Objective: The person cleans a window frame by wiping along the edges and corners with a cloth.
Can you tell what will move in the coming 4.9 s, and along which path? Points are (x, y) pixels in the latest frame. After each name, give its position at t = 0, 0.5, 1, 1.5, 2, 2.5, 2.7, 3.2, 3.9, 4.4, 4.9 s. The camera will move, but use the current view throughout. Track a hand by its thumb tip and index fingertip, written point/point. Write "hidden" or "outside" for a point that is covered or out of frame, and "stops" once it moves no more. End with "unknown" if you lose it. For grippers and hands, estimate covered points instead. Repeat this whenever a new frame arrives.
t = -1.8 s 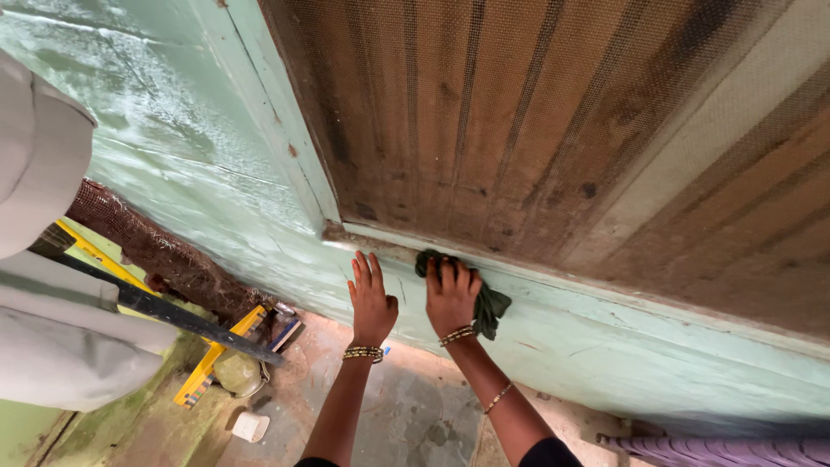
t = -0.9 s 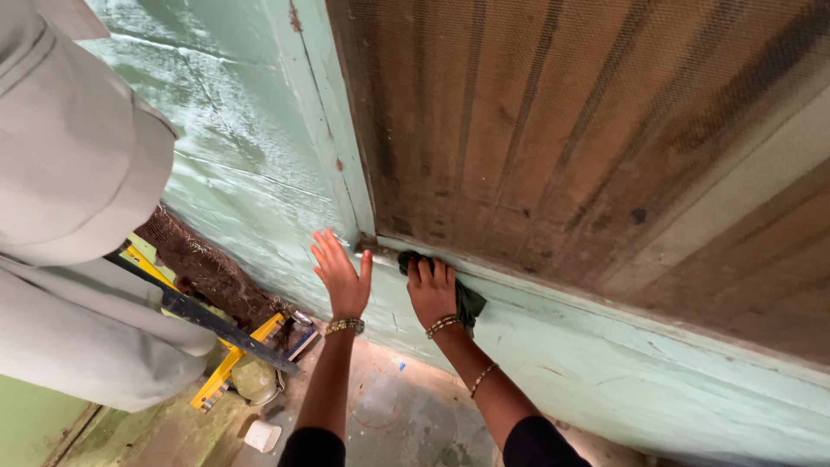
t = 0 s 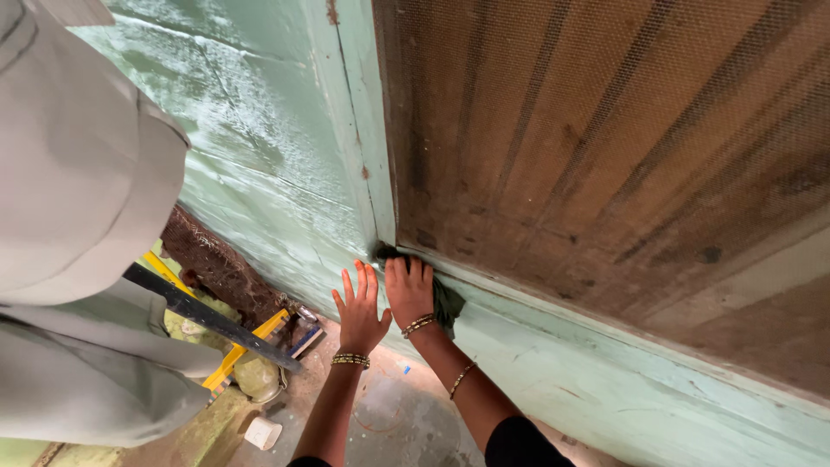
dark green cloth: (425, 283) (424, 280) (422, 293) (429, 291) (468, 369) (492, 373) (482, 367) (508, 390) (477, 400) (485, 403) (469, 381)
left hand: (388, 312)/(369, 266) (385, 315)/(369, 268) (377, 321)/(369, 271) (365, 320)/(377, 273) (444, 392)/(439, 353) (451, 391)/(442, 369) (434, 377)/(427, 351) (505, 408)/(492, 390) (456, 376)/(462, 379) (469, 379)/(470, 380) (441, 360)/(444, 360)
right hand: (395, 276)/(395, 258) (393, 269)/(392, 254) (393, 278)/(392, 265) (404, 288)/(399, 271) (473, 342)/(469, 332) (540, 354)/(532, 330) (545, 359)/(538, 338) (521, 363)/(511, 347) (486, 375)/(483, 375) (490, 379)/(499, 369) (498, 359)/(503, 362)

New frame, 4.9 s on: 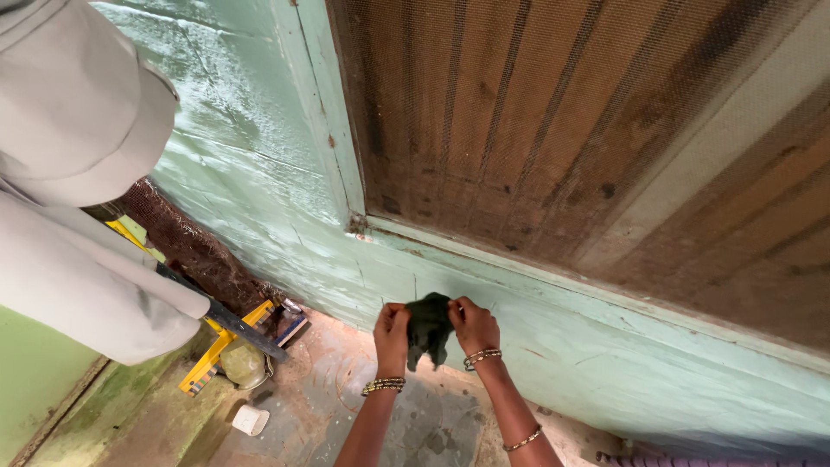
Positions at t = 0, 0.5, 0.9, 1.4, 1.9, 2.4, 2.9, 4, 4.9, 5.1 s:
dark green cloth: (428, 326) (403, 267) (410, 266) (396, 275) (360, 247) (366, 278) (376, 345) (431, 374) (425, 353) (426, 338)
left hand: (403, 308)/(406, 309) (418, 263)/(415, 251) (440, 281)/(431, 252) (407, 263)/(397, 235) (367, 249)/(359, 224) (357, 253)/(353, 241) (373, 305)/(379, 301) (424, 353)/(421, 352) (416, 334)/(425, 320) (407, 312)/(408, 312)
right hand: (453, 304)/(458, 308) (465, 259)/(469, 235) (463, 261)/(468, 236) (464, 259)/(469, 232) (467, 259)/(471, 233) (464, 257)/(468, 231) (460, 256)/(464, 227) (468, 332)/(464, 333) (441, 348)/(440, 332) (452, 331)/(457, 326)

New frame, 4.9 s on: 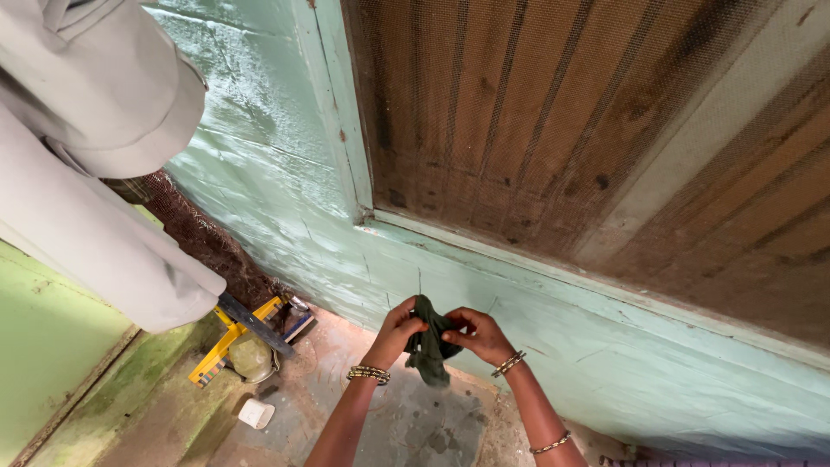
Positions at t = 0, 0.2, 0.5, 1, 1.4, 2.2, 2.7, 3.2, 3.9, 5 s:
dark green cloth: (429, 340) (431, 325) (472, 288) (487, 282) (480, 272) (416, 247) (401, 244) (379, 235) (369, 245) (376, 237)
left hand: (421, 320)/(430, 308) (413, 299)/(414, 299) (434, 285)/(432, 284) (421, 283)/(407, 241) (411, 280)/(389, 241) (369, 259)/(370, 224) (354, 250)/(337, 210) (357, 271)/(325, 239) (350, 266)/(330, 227) (354, 262)/(334, 225)
right hand: (445, 335)/(445, 320) (456, 320)/(461, 315) (487, 273)/(494, 266) (478, 288)/(480, 264) (472, 277)/(459, 258) (409, 253)/(396, 228) (388, 248)/(372, 221) (358, 240)/(349, 211) (377, 235)/(355, 225) (372, 231)/(358, 215)

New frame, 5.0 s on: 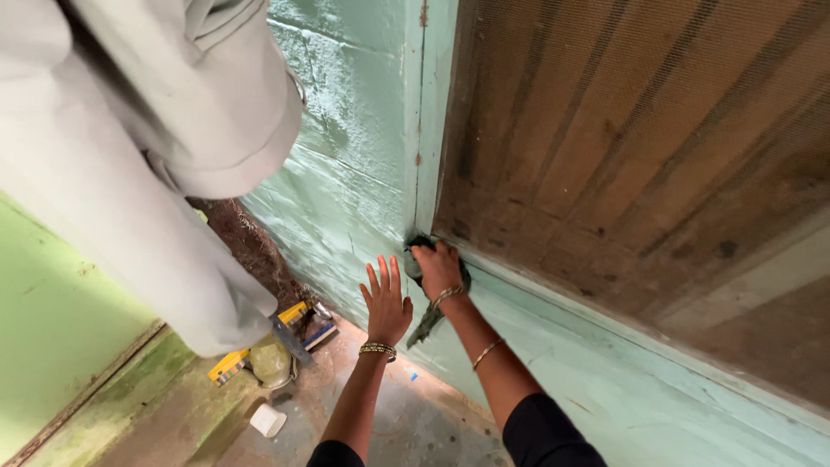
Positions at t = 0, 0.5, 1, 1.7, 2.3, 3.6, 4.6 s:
dark green cloth: (433, 275) (456, 278) (438, 278) (431, 310) (459, 330) (560, 438) (544, 373)
left hand: (407, 299)/(392, 258) (409, 303)/(392, 260) (403, 302)/(387, 259) (406, 310)/(391, 269) (451, 362)/(442, 316) (573, 405)/(565, 384) (499, 326)/(488, 314)
right hand: (430, 268)/(416, 249) (450, 291)/(438, 264) (426, 291)/(412, 250) (434, 276)/(407, 263) (488, 328)/(465, 295) (544, 439)/(568, 378) (573, 378)/(568, 375)

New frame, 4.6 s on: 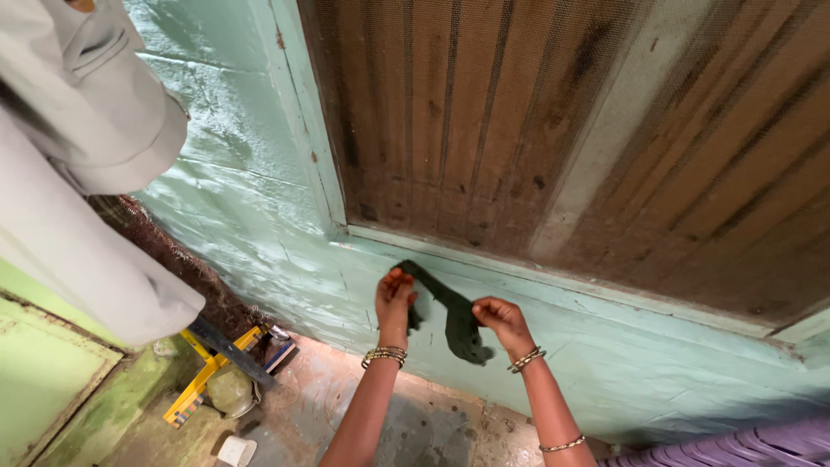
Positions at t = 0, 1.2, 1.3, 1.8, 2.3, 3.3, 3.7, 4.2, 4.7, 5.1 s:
dark green cloth: (451, 311) (450, 321) (448, 320) (459, 325) (464, 312) (466, 278) (487, 278) (528, 296) (560, 309) (563, 311)
left hand: (407, 281)/(400, 274) (444, 289)/(447, 302) (442, 289)/(446, 300) (446, 291)/(441, 288) (441, 288)/(438, 281) (454, 281)/(439, 241) (484, 291)/(471, 252) (516, 302)/(515, 269) (539, 306)/(547, 273) (534, 307)/(548, 270)
right hand: (474, 310)/(472, 309) (491, 306)/(489, 308) (494, 305)/(493, 308) (471, 304)/(474, 294) (517, 296)/(526, 294) (483, 280)/(492, 260) (499, 282)/(512, 260) (539, 297)/(553, 276) (578, 305)/(597, 285) (595, 300)/(614, 288)

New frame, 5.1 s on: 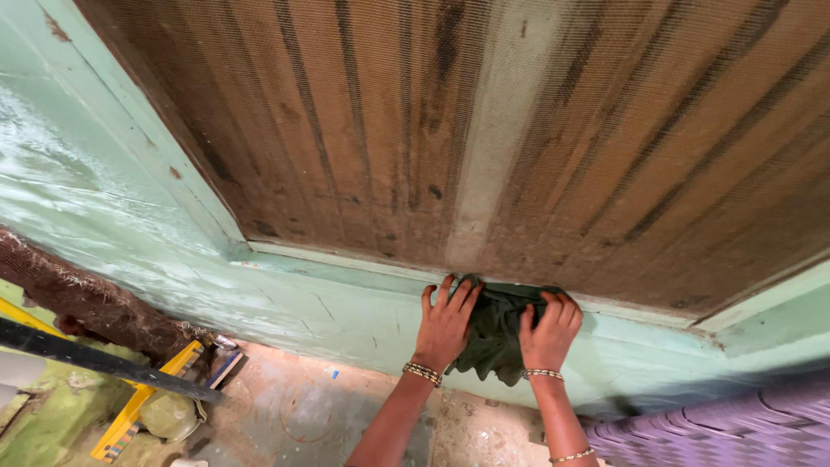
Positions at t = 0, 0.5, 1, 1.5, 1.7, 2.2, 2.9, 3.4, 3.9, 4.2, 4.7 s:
dark green cloth: (497, 324) (485, 316) (474, 314) (458, 315) (447, 311) (440, 306) (458, 316) (507, 327) (545, 337) (579, 344) (613, 357)
left hand: (466, 322)/(477, 282) (443, 314)/(443, 281) (420, 308)/(421, 275) (402, 301)/(396, 272) (395, 299)/(385, 270) (380, 288)/(361, 257) (441, 313)/(435, 275) (485, 327)/(473, 283) (522, 333)/(509, 291) (555, 345)/(543, 302) (590, 355)/(581, 311)
right hand: (530, 308)/(548, 294) (495, 305)/(505, 291) (490, 291)/(496, 282) (471, 284)/(477, 278) (456, 284)/(458, 276) (424, 283)/(426, 269) (472, 310)/(472, 283) (535, 322)/(538, 295) (579, 330)/(576, 304) (612, 342)/(609, 312) (651, 357)/(647, 322)

